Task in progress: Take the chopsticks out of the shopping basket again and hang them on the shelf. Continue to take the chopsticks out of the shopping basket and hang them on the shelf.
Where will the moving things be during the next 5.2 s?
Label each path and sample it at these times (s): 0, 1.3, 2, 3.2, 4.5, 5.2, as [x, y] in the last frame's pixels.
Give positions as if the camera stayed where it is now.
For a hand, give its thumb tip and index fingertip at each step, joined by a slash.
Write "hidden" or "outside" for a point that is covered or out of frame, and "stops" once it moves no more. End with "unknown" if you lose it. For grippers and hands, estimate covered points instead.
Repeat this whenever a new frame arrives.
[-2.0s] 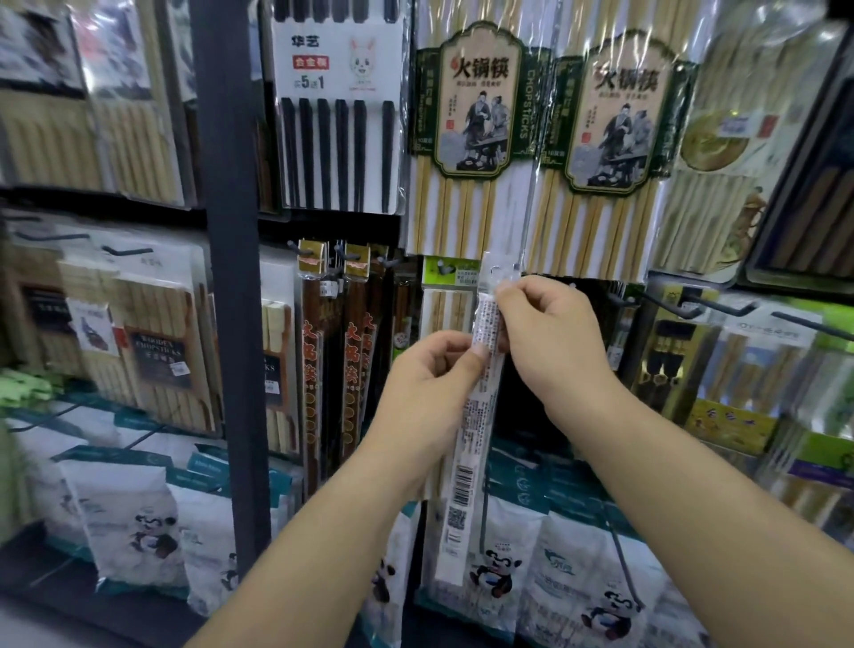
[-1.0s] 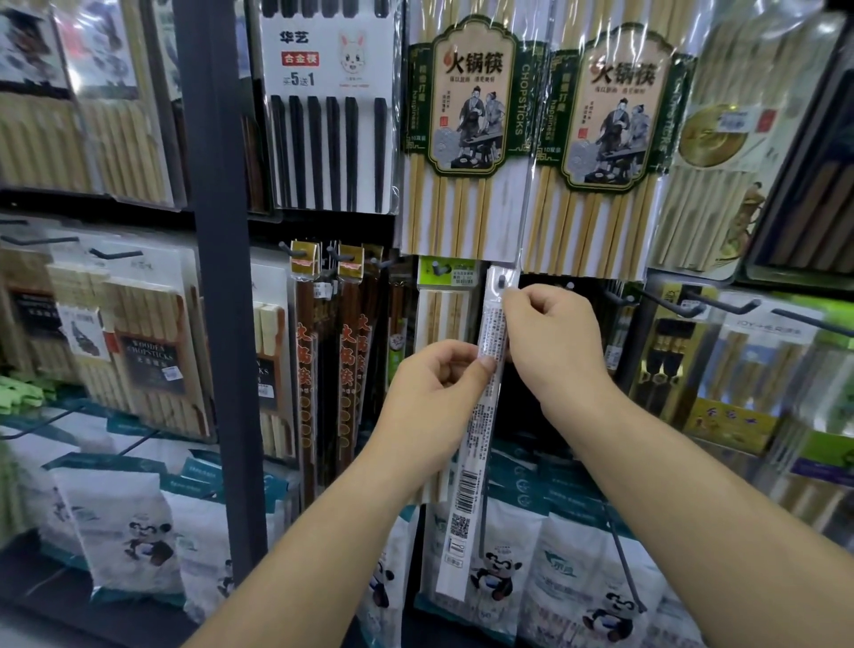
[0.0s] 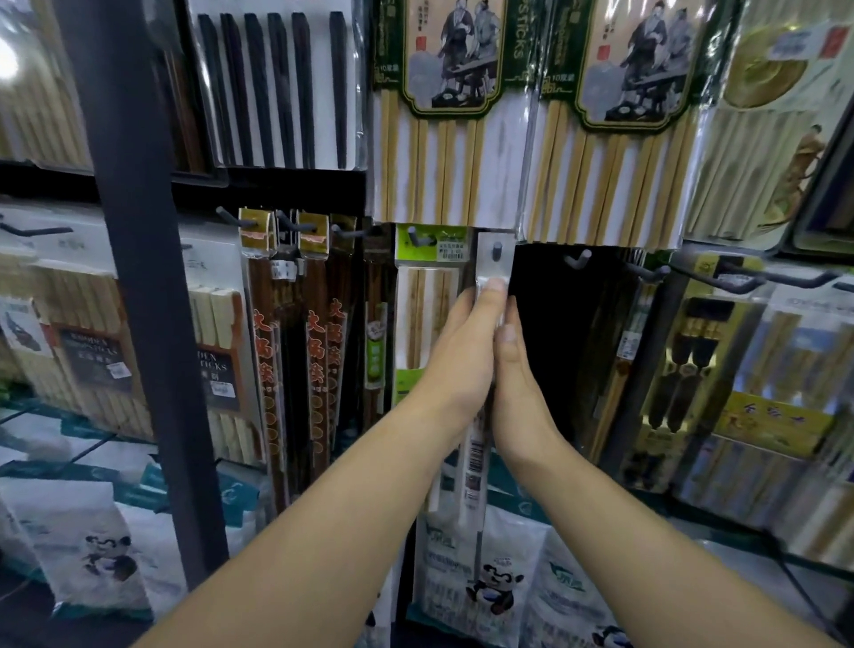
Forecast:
white-labelled chopstick pack: [482, 394] [473, 313] stops
left hand: [495, 285]/[506, 276] outside outside outside outside outside
right hand: [501, 324]/[502, 293] outside outside outside outside outside

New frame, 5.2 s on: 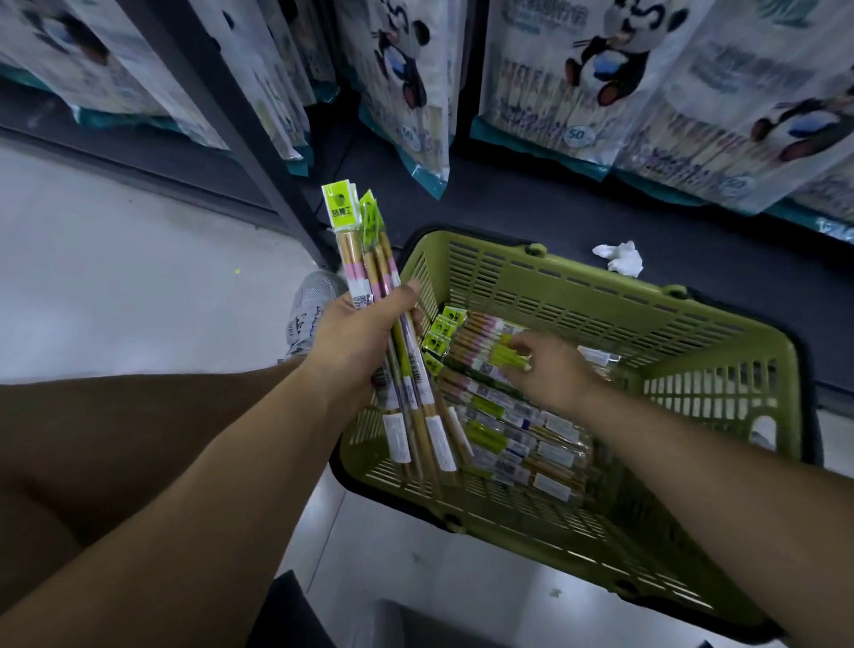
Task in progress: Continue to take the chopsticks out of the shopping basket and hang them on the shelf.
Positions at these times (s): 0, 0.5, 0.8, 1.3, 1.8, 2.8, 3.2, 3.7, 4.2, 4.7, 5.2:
bunch of green-tagged chopstick packs: [394, 341] [401, 333] [401, 337] [456, 320] hidden hidden hidden hidden hidden hidden hidden
left hand: [417, 286]/[414, 298] [427, 289]/[413, 300] [427, 289]/[412, 300] [469, 266]/[470, 263] unknown
right hand: [499, 366]/[508, 345] [501, 377]/[508, 347] [508, 366]/[516, 361] [499, 302]/[507, 312] unknown

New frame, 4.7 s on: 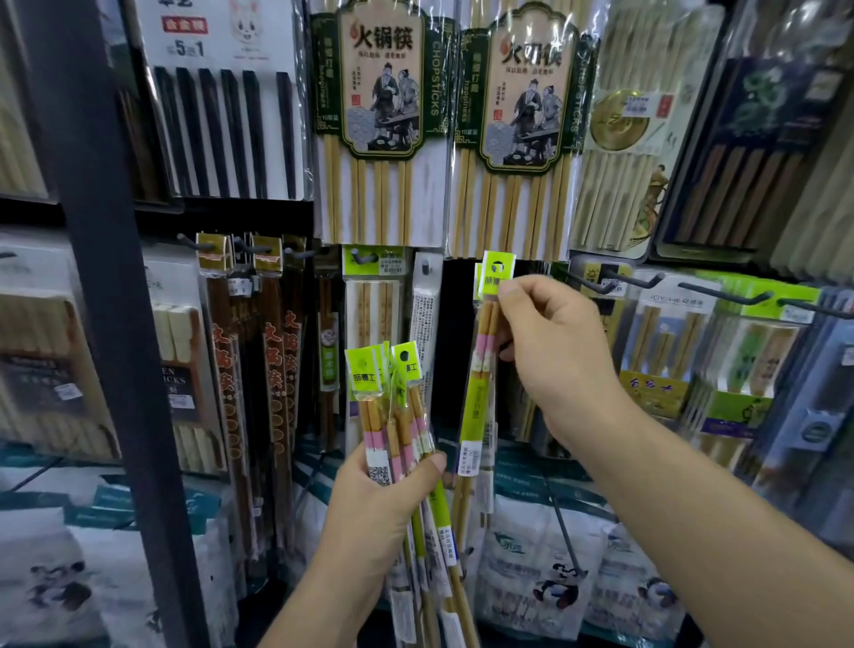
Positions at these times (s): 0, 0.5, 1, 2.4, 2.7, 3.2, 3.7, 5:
bunch of green-tagged chopstick packs: [410, 501] [410, 499] [412, 502] [402, 506] [402, 507] [402, 511] stops
green-tagged chopstick pack: [476, 401] [485, 417] [474, 391] hidden hidden hidden hidden hidden
green-tagged chopstick pack: hidden hidden [439, 505] [472, 415] [468, 381] [468, 381] [468, 381] hidden
green-tagged chopstick pack: hidden hidden hidden hidden hidden [437, 515] [498, 435] [480, 348]
left hand: [443, 454]/[424, 437] [442, 460]/[423, 443] [452, 465]/[427, 439] [449, 454]/[429, 441] [460, 465]/[429, 441] [468, 475]/[445, 437] [438, 453]/[420, 461] [438, 444]/[440, 443]
right hand: [508, 283]/[485, 309] [500, 291]/[486, 319] [499, 301]/[490, 314] [505, 280]/[497, 315] [504, 299]/[509, 334] [420, 402]/[419, 405] [505, 284]/[506, 335] [453, 373]/[446, 394]

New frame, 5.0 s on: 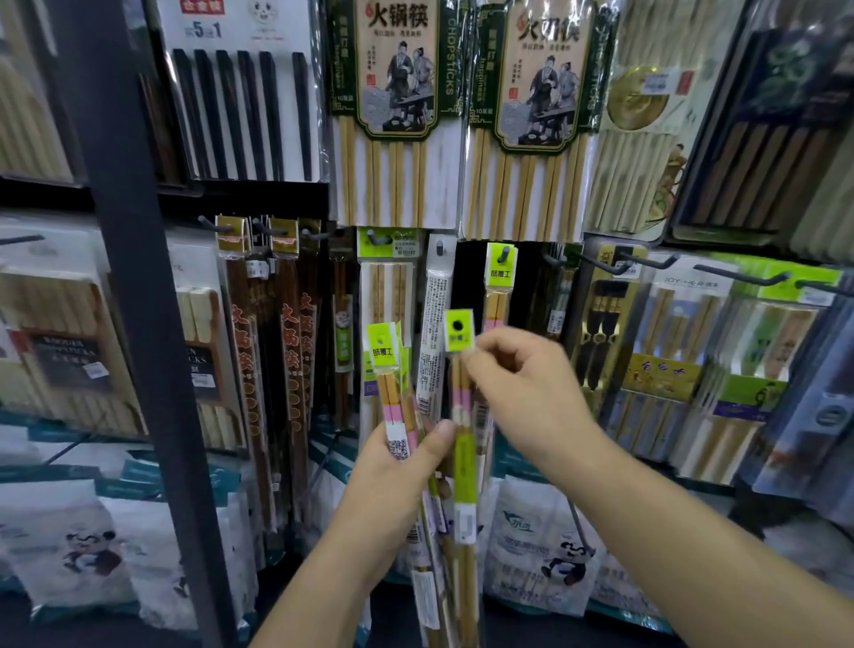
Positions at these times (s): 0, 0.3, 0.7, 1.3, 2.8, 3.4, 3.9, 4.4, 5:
green-tagged chopstick pack: [464, 474] [502, 397] [495, 405] [489, 330] hidden hidden hidden hidden hidden
green-tagged chopstick pack: hidden hidden hidden [448, 484] [488, 344] hidden hidden hidden hidden
green-tagged chopstick pack: hidden hidden hidden hidden [441, 494] [480, 386] [481, 406] [481, 353] hidden
green-tagged chopstick pack: hidden hidden hidden hidden hidden hidden hidden [426, 505] [480, 391]
left hand: [452, 420]/[453, 421] [437, 428]/[449, 417] [432, 425]/[432, 409] [453, 428]/[457, 420] [439, 417]/[453, 433] [419, 410]/[440, 427] [420, 412]/[428, 437] [421, 414]/[437, 432] [416, 405]/[429, 432]
right hand: [466, 352]/[460, 373] [515, 265]/[501, 294] [513, 268]/[497, 304] [445, 356]/[441, 375] [426, 391]/[436, 407] [511, 270]/[497, 312] [509, 277]/[505, 313] [470, 340]/[473, 356] [512, 278]/[498, 311]

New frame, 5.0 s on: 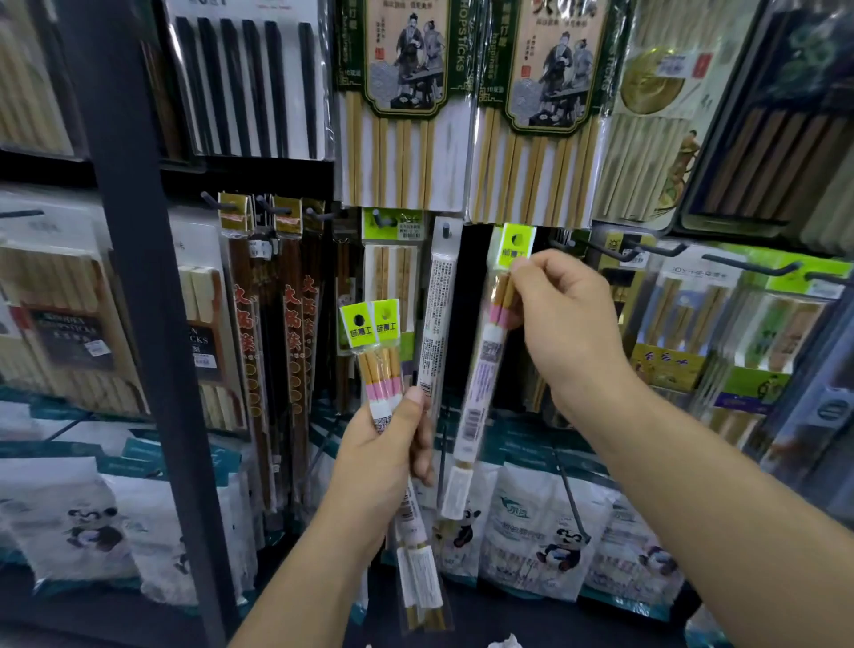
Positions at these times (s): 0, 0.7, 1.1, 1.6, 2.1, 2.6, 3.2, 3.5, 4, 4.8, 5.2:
bunch of green-tagged chopstick packs: [398, 461] [404, 466] [413, 463] [408, 463] [412, 461] [411, 461] [419, 464] hidden hidden hidden hidden
green-tagged chopstick pack: [483, 374] [502, 381] [483, 369] [483, 369] hidden hidden hidden hidden hidden hidden hidden
green-tagged chopstick pack: hidden hidden [418, 456] [449, 416] [484, 389] [479, 353] [493, 323] hidden hidden hidden hidden
green-tagged chopstick pack: hidden hidden hidden hidden hidden [416, 461] [435, 457] [476, 393] [494, 388] [497, 367] hidden
green-tagged chopstick pack: hidden hidden hidden hidden hidden hidden hidden [413, 467] [412, 465] [451, 420] [473, 393]
left hand: [417, 389]/[430, 415] [398, 378]/[429, 397] [426, 379]/[443, 400] [408, 389]/[438, 391] [408, 389]/[433, 394] [415, 388]/[439, 396] [440, 397]/[464, 398] [426, 395]/[455, 398] [428, 399]/[452, 397] [478, 371]/[484, 362] [496, 353]/[495, 353]
right hand: [518, 263]/[503, 295] [515, 264]/[509, 306] [459, 319]/[471, 354] [483, 287]/[469, 318] [518, 250]/[506, 284] [520, 270]/[513, 317] [450, 342]/[453, 379] [512, 265]/[501, 308] [517, 259]/[512, 307] [496, 288]/[487, 323] [522, 253]/[512, 295]

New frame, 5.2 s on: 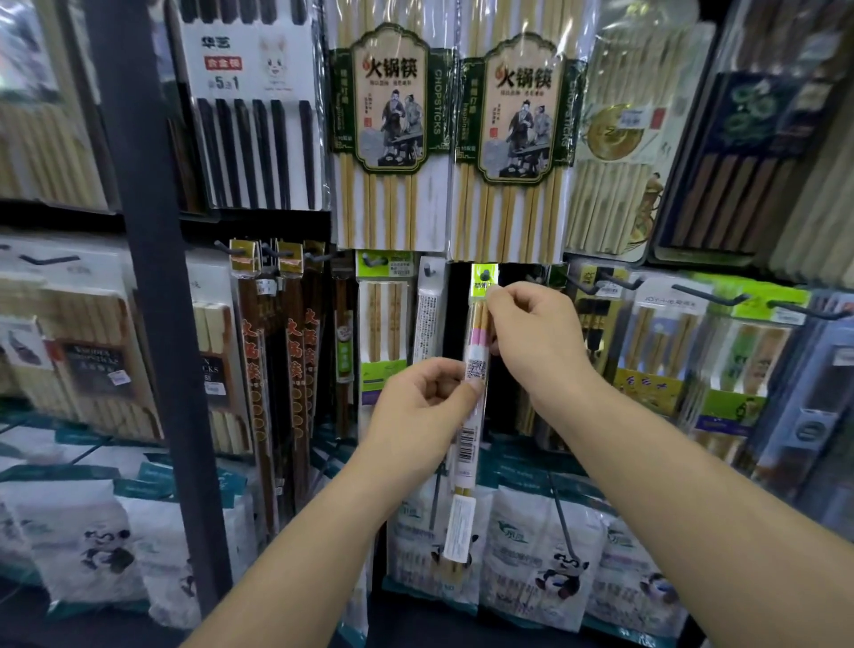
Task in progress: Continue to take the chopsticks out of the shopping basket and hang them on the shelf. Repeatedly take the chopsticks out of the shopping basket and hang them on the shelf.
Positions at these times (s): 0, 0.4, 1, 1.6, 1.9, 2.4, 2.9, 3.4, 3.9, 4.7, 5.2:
green-tagged chopstick pack: [470, 417] [473, 382] [477, 384] [478, 361] [471, 368] [471, 368] hidden hidden hidden hidden hidden
left hand: [474, 379]/[474, 380] [480, 375]/[452, 340] [480, 305]/[466, 303] [482, 314]/[467, 315] [483, 393]/[446, 371] outside outside outside outside outside outside
right hand: [496, 289]/[489, 326] [494, 319]/[494, 352] [490, 333]/[484, 313] [493, 333]/[485, 319] [505, 389]/[499, 373] outside outside outside outside outside outside

